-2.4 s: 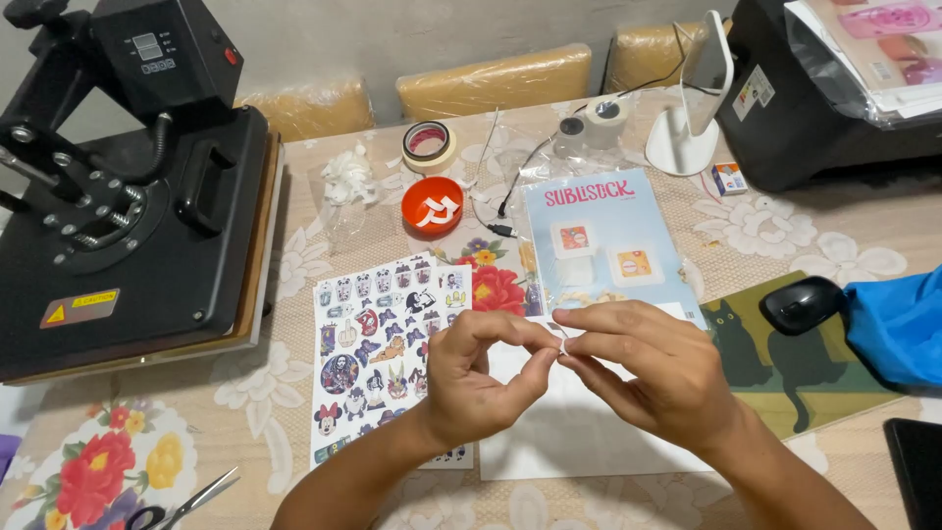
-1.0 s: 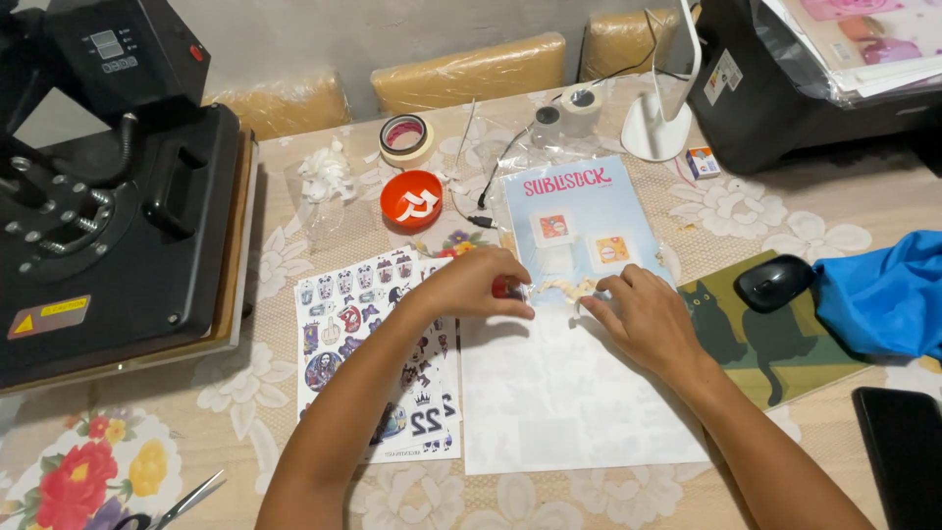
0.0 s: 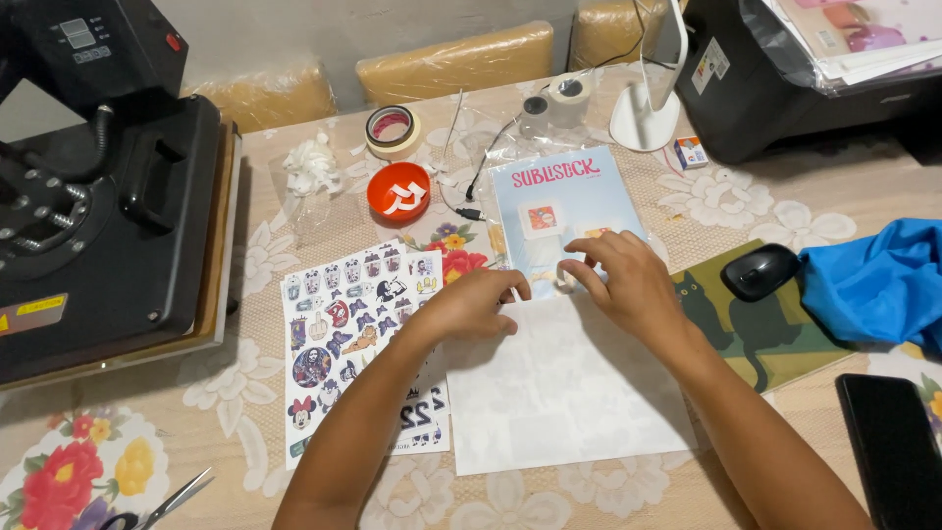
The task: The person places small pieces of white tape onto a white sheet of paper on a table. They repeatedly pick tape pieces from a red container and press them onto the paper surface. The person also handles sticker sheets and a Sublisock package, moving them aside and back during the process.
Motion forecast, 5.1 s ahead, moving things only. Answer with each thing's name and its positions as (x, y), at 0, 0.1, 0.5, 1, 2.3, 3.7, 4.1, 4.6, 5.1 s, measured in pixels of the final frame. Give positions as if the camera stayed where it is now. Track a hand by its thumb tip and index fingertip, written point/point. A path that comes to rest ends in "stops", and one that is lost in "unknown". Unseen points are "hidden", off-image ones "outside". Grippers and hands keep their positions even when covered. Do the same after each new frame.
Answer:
small white tape piece: (561, 280) (554, 279) (546, 287) (542, 288) (543, 300) (549, 300) stops
left hand: (514, 331)/(523, 302) (516, 327)/(529, 301) (529, 308)/(533, 302) (526, 308)/(532, 302) (527, 312)/(529, 308) (536, 308)/(541, 315) (534, 304)/(535, 314) (537, 308)/(541, 312) (539, 307)/(545, 309)
right hand: (567, 262)/(569, 250) (558, 264)/(560, 253) (549, 277)/(547, 271) (552, 279)/(547, 279) (559, 315)/(550, 296) (569, 296)/(543, 274) (569, 308)/(537, 278) (553, 299)/(538, 261) (556, 310)/(538, 273)

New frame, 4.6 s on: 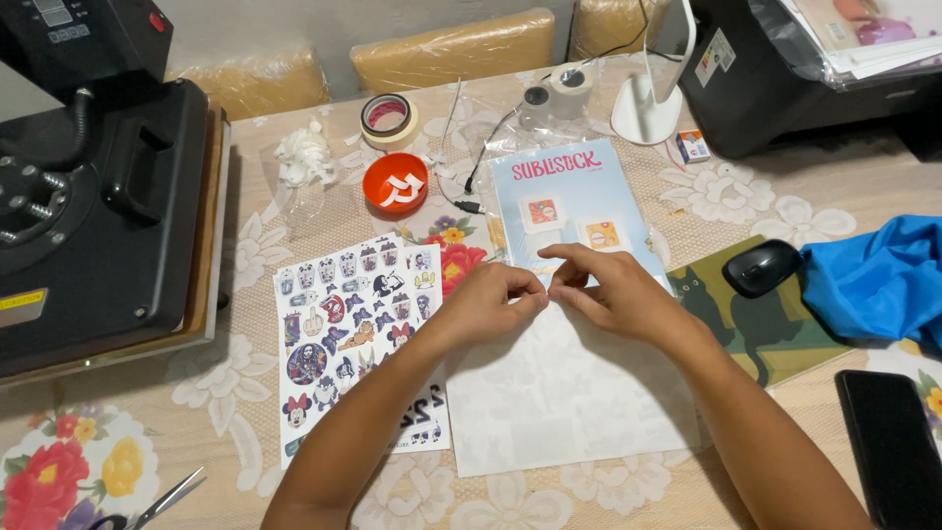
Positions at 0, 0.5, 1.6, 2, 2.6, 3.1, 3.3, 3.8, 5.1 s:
white paper sheet: (570, 383) (571, 383) (569, 389) (550, 369) (550, 366) (559, 372) (560, 370) (564, 368) (564, 388)
small white tape piece: hidden hidden hidden hidden hidden hidden hidden (402, 187) (570, 265)
left hand: (539, 306)/(543, 310) (542, 305)/(547, 307) (517, 335)/(514, 302) (494, 311)/(494, 284) (484, 317)/(494, 289) (405, 193)/(404, 187) (406, 191)/(408, 180) (401, 185)/(401, 184) (555, 257)/(564, 257)
right hand: (556, 296)/(540, 257) (560, 308)/(541, 270) (561, 320)/(551, 274) (616, 299)/(614, 271) (593, 305)/(599, 267) (563, 306)/(583, 274) (564, 304)/(583, 274) (565, 302)/(582, 274) (558, 282)/(564, 252)

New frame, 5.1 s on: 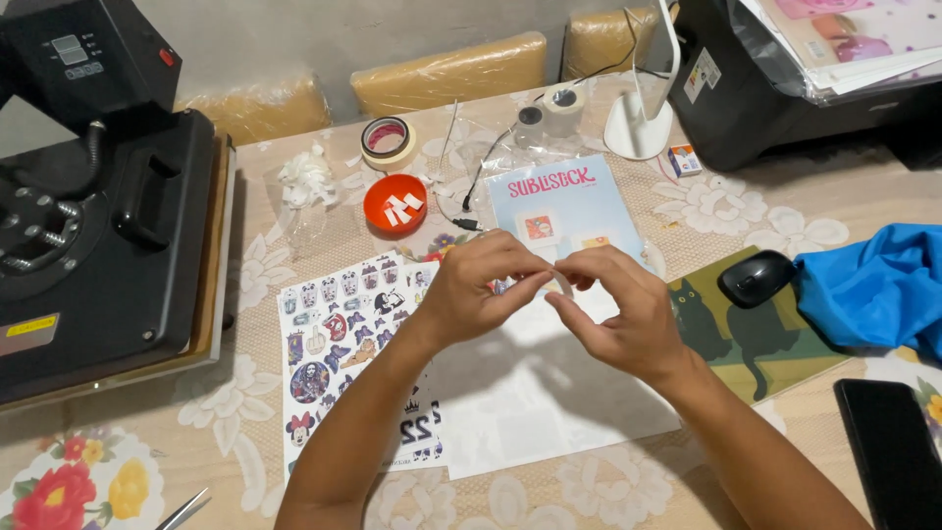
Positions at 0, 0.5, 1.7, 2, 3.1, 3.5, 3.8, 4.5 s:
small white tape piece: (561, 281) (567, 309) (577, 347) (576, 353) (567, 342) (553, 331) (570, 321) (614, 301)
left hand: (546, 274)/(554, 273) (556, 324)/(567, 319) (566, 348)/(568, 339) (569, 354)/(574, 349) (560, 342)/(563, 344) (551, 330)/(555, 334) (560, 333)/(556, 343) (418, 162)/(420, 160)
right hand: (550, 298)/(555, 268) (575, 301)/(570, 318) (590, 316)/(579, 320) (590, 317)/(574, 314) (569, 319)/(568, 316) (560, 350)/(542, 323) (596, 310)/(574, 305) (629, 297)/(623, 301)

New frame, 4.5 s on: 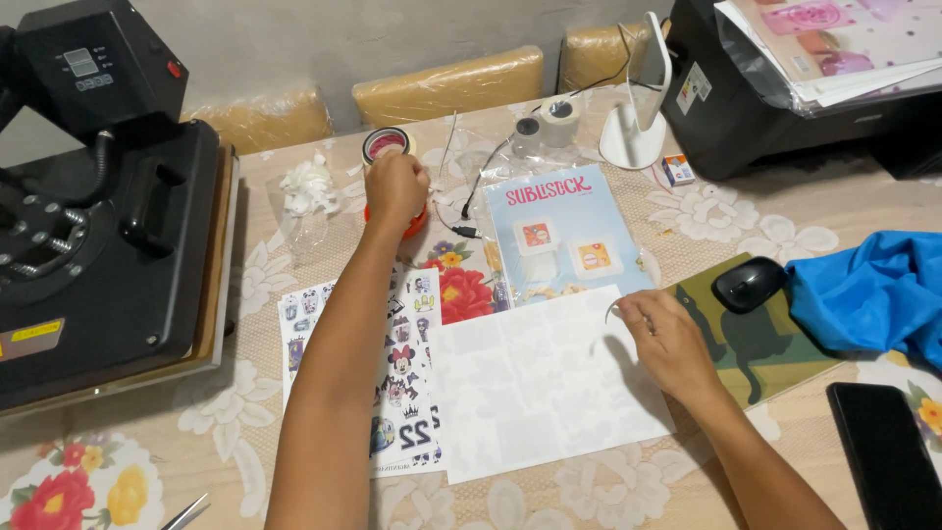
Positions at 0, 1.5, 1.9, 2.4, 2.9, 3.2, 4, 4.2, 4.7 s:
white paper sheet: (548, 383) (562, 387) (572, 392) (562, 394) (559, 395) (556, 395) (551, 392) stops
small white tape piece: (611, 308) (589, 298) (592, 304) (585, 308) (582, 311) stops
left hand: (418, 173)/(420, 171) (558, 336)/(559, 322) (561, 334)/(564, 320) (558, 337)/(564, 323) (559, 334)/(568, 319) (560, 337)/(569, 322) (566, 319)/(567, 328) stops
right hand: (625, 303)/(620, 307) (593, 290)/(590, 283) (601, 296)/(592, 290) (594, 307)/(585, 298) (590, 311)/(577, 294) (590, 322)/(576, 293) (585, 326)/(575, 301) (588, 325)/(576, 294) (596, 312)/(581, 283)

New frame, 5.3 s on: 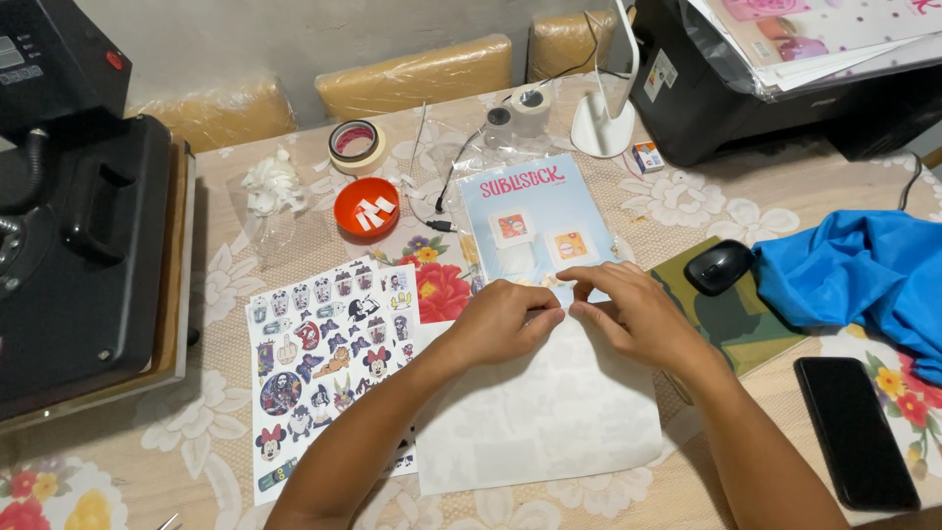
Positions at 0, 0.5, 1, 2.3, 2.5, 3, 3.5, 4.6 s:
white paper sheet: (537, 397) (538, 398) (533, 395) (478, 245) (466, 254) (459, 371) (398, 418) (246, 465)
left hand: (551, 315)/(556, 321) (555, 317)/(558, 324) (556, 313)/(559, 320) (376, 215)/(390, 218) (345, 233)/(364, 230) (381, 363)/(361, 334) (329, 437)/(290, 386) (185, 478)/(185, 433)
right hand: (575, 305)/(558, 277) (570, 316)/(556, 271) (582, 324)/(562, 279) (563, 307)/(564, 287) (540, 326)/(538, 310) (538, 364)/(534, 351) (495, 418)/(481, 410) (432, 460)/(413, 425)

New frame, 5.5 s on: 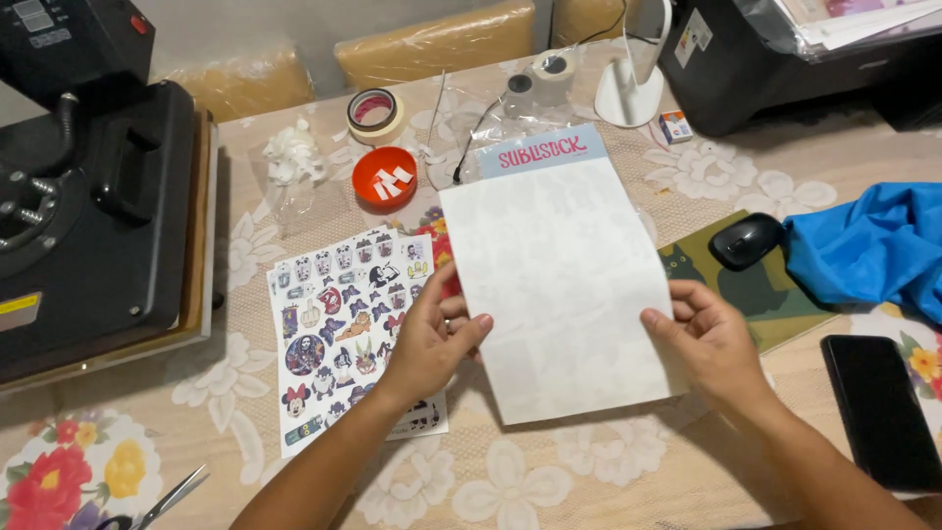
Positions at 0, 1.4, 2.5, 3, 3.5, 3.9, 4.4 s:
white paper sheet: (559, 287) outside (760, 246) stops
left hand: (486, 317)/(463, 260) (487, 369)/(492, 357) (326, 357)/(289, 333) (331, 360)/(275, 333) (323, 351)/(286, 331) (331, 342)/(293, 323) (333, 348)/(291, 332)
right hand: (647, 317)/(648, 290) outside (563, 387)/(548, 333) (463, 386)/(457, 339) (459, 374)/(466, 331) (459, 370)/(453, 342) (438, 365)/(455, 330)

